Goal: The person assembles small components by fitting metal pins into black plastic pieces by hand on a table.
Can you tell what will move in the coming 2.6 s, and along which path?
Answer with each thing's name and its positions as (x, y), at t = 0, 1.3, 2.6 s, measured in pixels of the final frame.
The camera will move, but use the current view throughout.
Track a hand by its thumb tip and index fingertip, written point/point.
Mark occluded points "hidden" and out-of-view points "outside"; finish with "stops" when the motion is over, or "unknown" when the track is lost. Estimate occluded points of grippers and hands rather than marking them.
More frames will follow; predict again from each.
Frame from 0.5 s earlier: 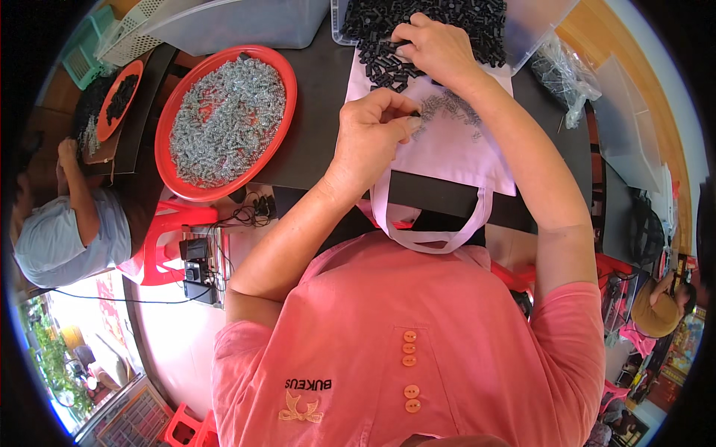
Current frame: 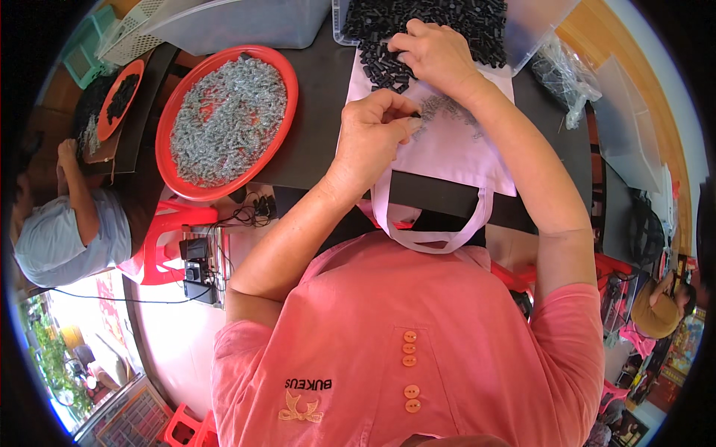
left hand: (414, 124)/(416, 115) (412, 124)/(415, 113) (412, 108)/(411, 101)
right hand: (405, 56)/(397, 47) (417, 57)/(408, 52) (428, 99)/(418, 90)

